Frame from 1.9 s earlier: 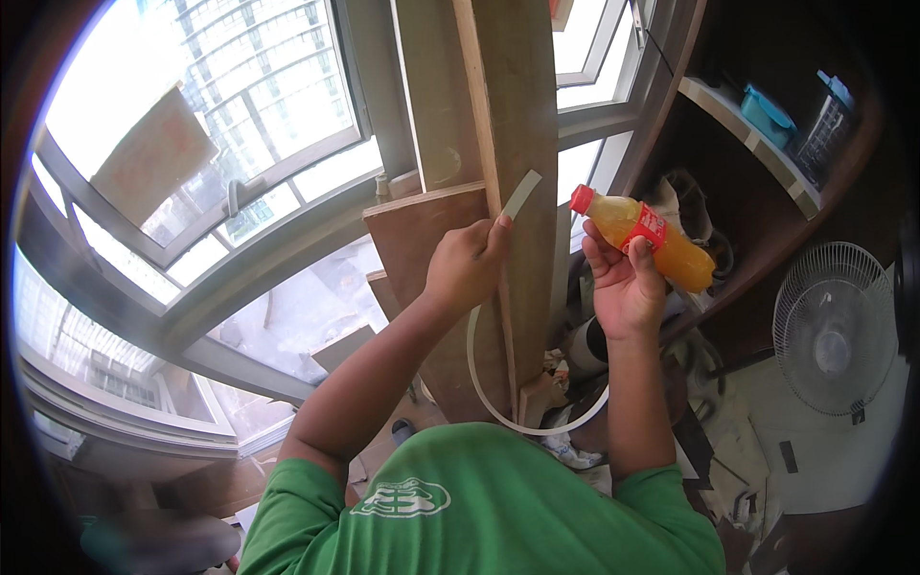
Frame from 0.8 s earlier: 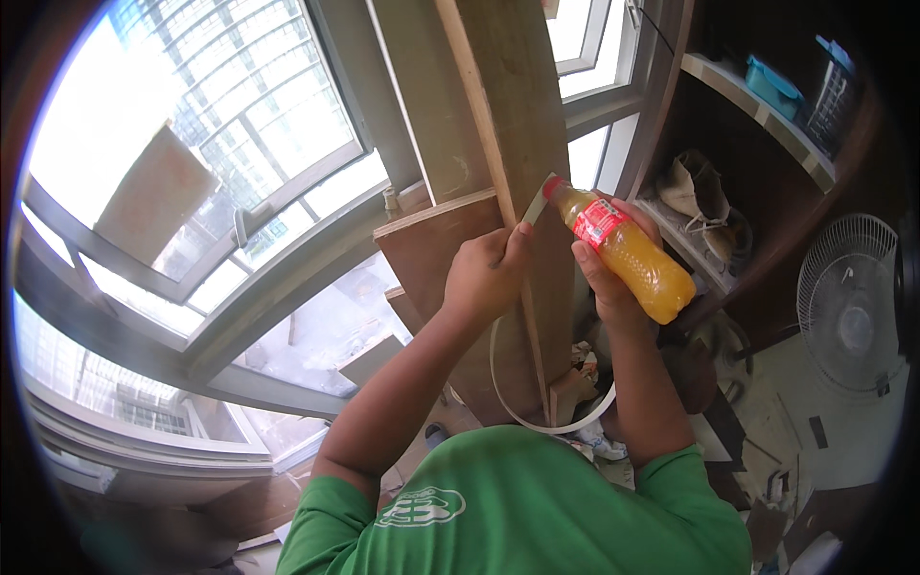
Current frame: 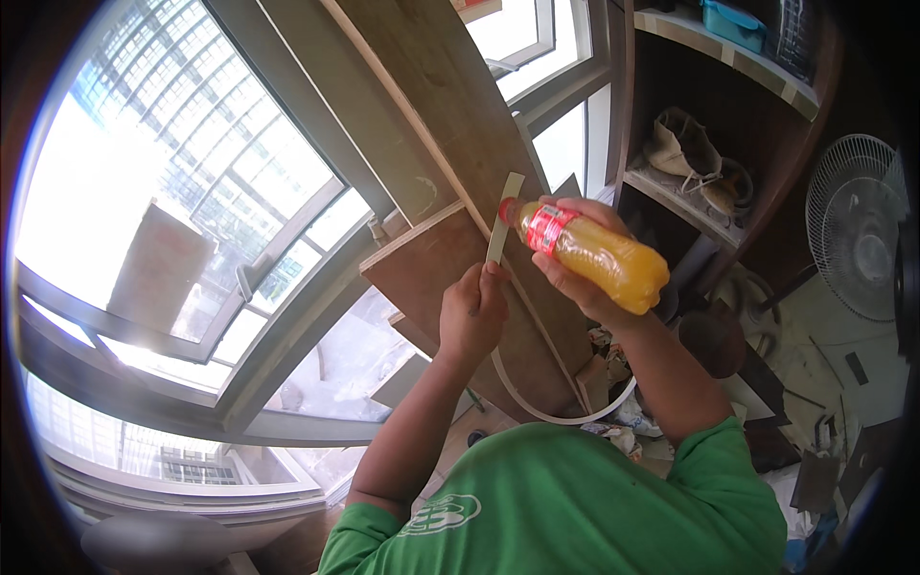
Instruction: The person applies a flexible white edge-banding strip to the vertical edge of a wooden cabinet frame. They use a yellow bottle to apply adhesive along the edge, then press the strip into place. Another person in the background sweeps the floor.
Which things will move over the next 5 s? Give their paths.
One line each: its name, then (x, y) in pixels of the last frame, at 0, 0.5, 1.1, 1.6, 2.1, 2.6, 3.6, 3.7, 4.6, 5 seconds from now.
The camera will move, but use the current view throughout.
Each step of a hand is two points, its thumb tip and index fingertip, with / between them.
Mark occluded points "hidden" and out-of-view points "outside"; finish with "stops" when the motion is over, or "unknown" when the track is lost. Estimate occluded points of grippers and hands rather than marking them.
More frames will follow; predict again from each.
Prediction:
yellow glue bottle with red cap and label: (588, 252) (590, 246) (602, 203) (594, 237) (606, 193) (599, 195) (594, 227) (597, 214) (609, 165) (594, 241)
white edge-banding strip: (503, 377) (505, 375) (512, 366) (512, 370) (524, 326) (525, 324) (521, 323) (521, 324) (519, 316) (517, 327)
left hand: (489, 265)/(504, 284) (489, 266)/(506, 284) (493, 254)/(510, 277) (499, 261)/(508, 283) (509, 272)/(518, 289) (506, 264)/(519, 283) (502, 263)/(517, 283) (503, 263)/(517, 283) (504, 264)/(518, 285) (507, 282)/(508, 302)
right hand: (541, 254)/(566, 197) (543, 246)/(568, 193) (547, 214)/(573, 162) (541, 247)/(567, 192) (550, 207)/(576, 154) (538, 202)/(565, 146) (539, 228)/(565, 173) (539, 218)/(567, 164) (550, 175)/(575, 128) (543, 250)/(569, 195)

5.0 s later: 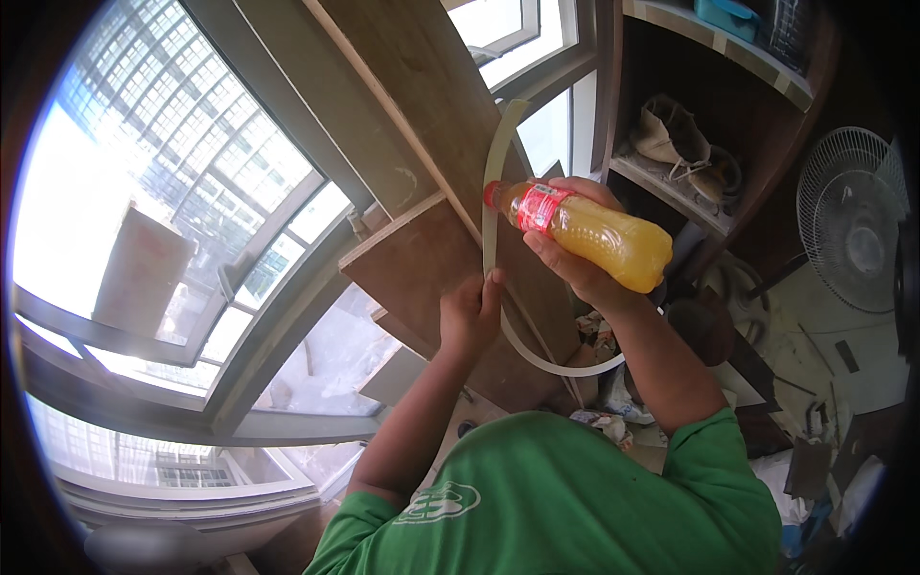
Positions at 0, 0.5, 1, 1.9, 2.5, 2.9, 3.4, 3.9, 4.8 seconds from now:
yellow glue bottle with red cap and label: (584, 231) (596, 178) (589, 176) (589, 242) (575, 273) (590, 153) (584, 264) (597, 234) (591, 256)
white edge-banding strip: (503, 319) (507, 281) (506, 277) (500, 258) (502, 259) (500, 253) (502, 254) stops
left hand: (493, 274)/(493, 293) (508, 274)/(509, 295) (506, 270)/(514, 289) (506, 269)/(514, 290) (505, 270)/(512, 289) (505, 267)/(515, 290) (507, 267)/(514, 288) (508, 280)/(511, 301) (511, 273)/(517, 295)
right hand: (529, 242)/(556, 183) (538, 185)/(564, 131) (530, 188)/(552, 130) (541, 250)/(564, 198) (531, 276)/(554, 222) (527, 158)/(553, 108) (539, 272)/(564, 222) (567, 246)/(580, 201) (560, 267)/(585, 219)

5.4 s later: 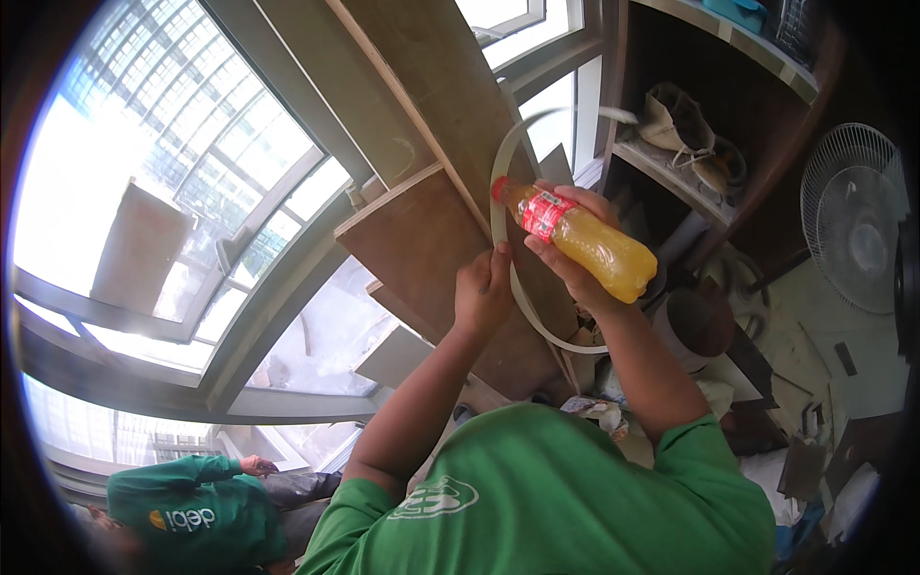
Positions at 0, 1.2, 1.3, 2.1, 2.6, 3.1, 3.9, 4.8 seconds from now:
yellow glue bottle with red cap and label: (578, 236) (588, 163) (583, 212) (586, 192) (586, 194) (592, 133) (589, 204) (580, 213)
white edge-banding strip: (499, 223) (496, 203) (500, 201) (504, 169) (502, 135) (498, 91) (511, 120) (509, 101)
left hand: (502, 243)/(512, 266) (497, 246)/(510, 270) (500, 247)/(514, 269) (518, 249)/(521, 273) (520, 252)/(523, 277) (532, 250)/(532, 279) stops
right hand: (530, 245)/(561, 188) (533, 172)/(556, 118) (531, 220)/(554, 161) (533, 203)/(557, 143) (533, 204)/(558, 141) (537, 144)/(563, 83) (539, 215)/(566, 154) (536, 225)/(558, 160)

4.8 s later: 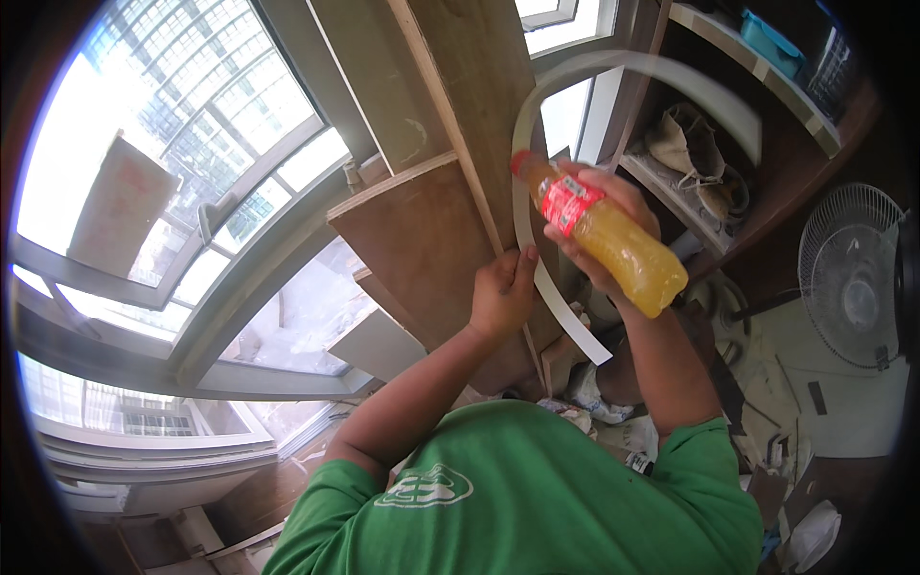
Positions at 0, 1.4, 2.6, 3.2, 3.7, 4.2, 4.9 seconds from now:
yellow glue bottle with red cap and label: (601, 233) (612, 189) (601, 233) (595, 265) (595, 271) stops
white edge-banding strip: (535, 98) (527, 56) (548, 80) (564, 153) (569, 175) (572, 155) (558, 179)
left hand: (532, 250)/(531, 280) (538, 249)/(536, 272) (540, 250)/(538, 271) (543, 269)/(540, 284) stops
right hand: (551, 237)/(588, 173) (555, 196)/(595, 135) (553, 236)/(589, 175) (553, 270)/(584, 215) (557, 283)/(590, 227) (549, 278)/(582, 225) (550, 286)/(582, 231)

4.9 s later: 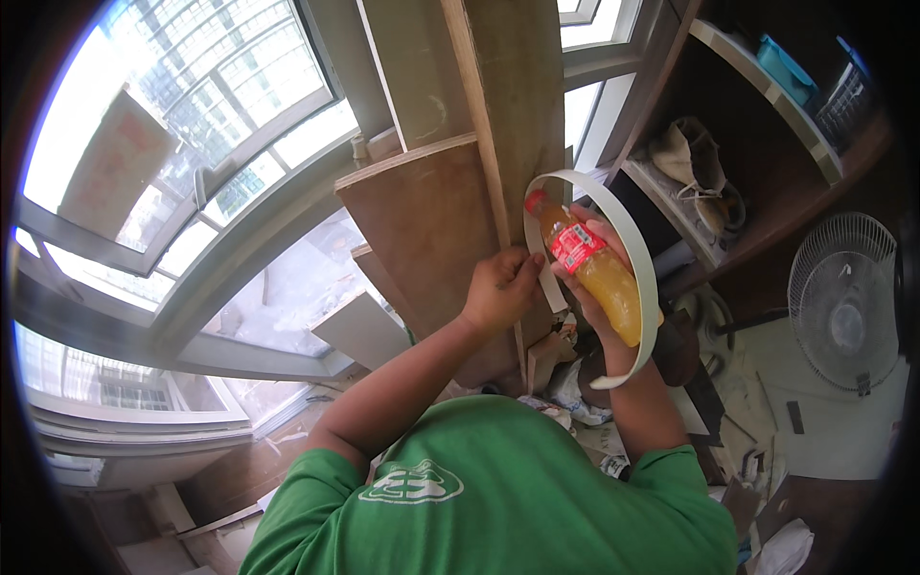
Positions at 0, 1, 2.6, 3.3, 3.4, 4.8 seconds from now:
yellow glue bottle with red cap and label: (592, 267) (583, 278) (593, 252) (579, 296) (579, 297) (574, 289)
white edge-banding strip: (563, 174) (570, 183) (580, 134) (578, 212) (580, 213) (601, 210)
left hand: (538, 258)/(535, 277) (524, 257)/(490, 263) (525, 262)/(489, 266) (506, 269)/(487, 262) (502, 264)/(491, 256) (549, 180)/(581, 175)
right hand: (553, 277)/(589, 224) (551, 284)/(582, 230) (554, 252)/(592, 202) (566, 303)/(580, 255) (576, 304)/(579, 256) (542, 286)/(573, 253)

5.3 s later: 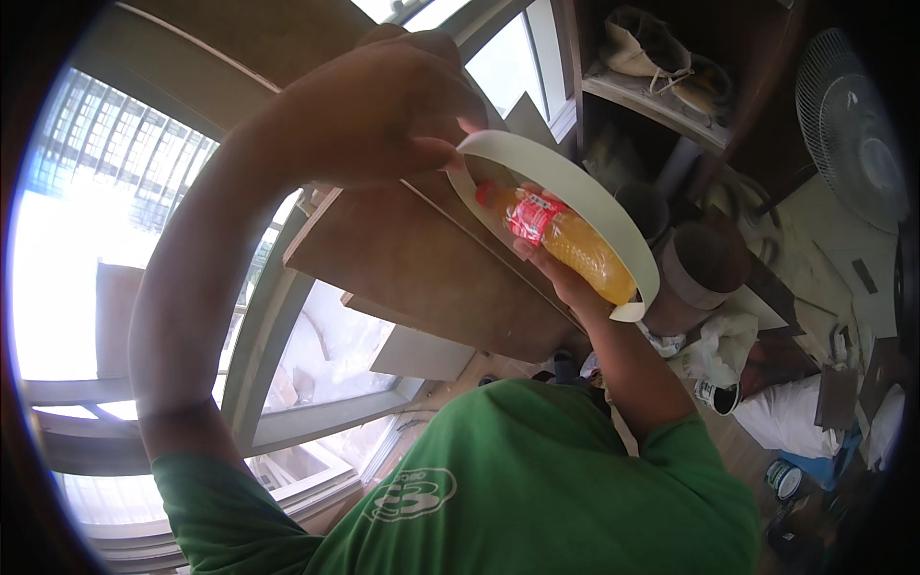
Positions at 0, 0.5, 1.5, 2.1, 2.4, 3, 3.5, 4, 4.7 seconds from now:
yellow glue bottle with red cap and label: (559, 239) (564, 262) (556, 253) (551, 232) (571, 265) (583, 293) (577, 305) (612, 310) (636, 276)
white edge-banding strip: (520, 152) (505, 125) (526, 109) (529, 80) (517, 119) (521, 145) (556, 216) outside (509, 97)
left hand: (436, 149)/(464, 117) (414, 131)/(440, 93) (423, 126)/(448, 88) (414, 119)/(437, 81) (429, 127)/(462, 97) (438, 128)/(469, 101) (487, 174)/(509, 164) (357, 19)/outside (431, 129)/(440, 93)
right hand: (515, 245)/(537, 197) (521, 269)/(546, 216) (507, 261)/(537, 209) (496, 237)/(529, 185) (525, 270)/(552, 229) (547, 298)/(569, 262) (554, 319)/(567, 300) (587, 320)/(594, 300) (661, 273)/(632, 258)

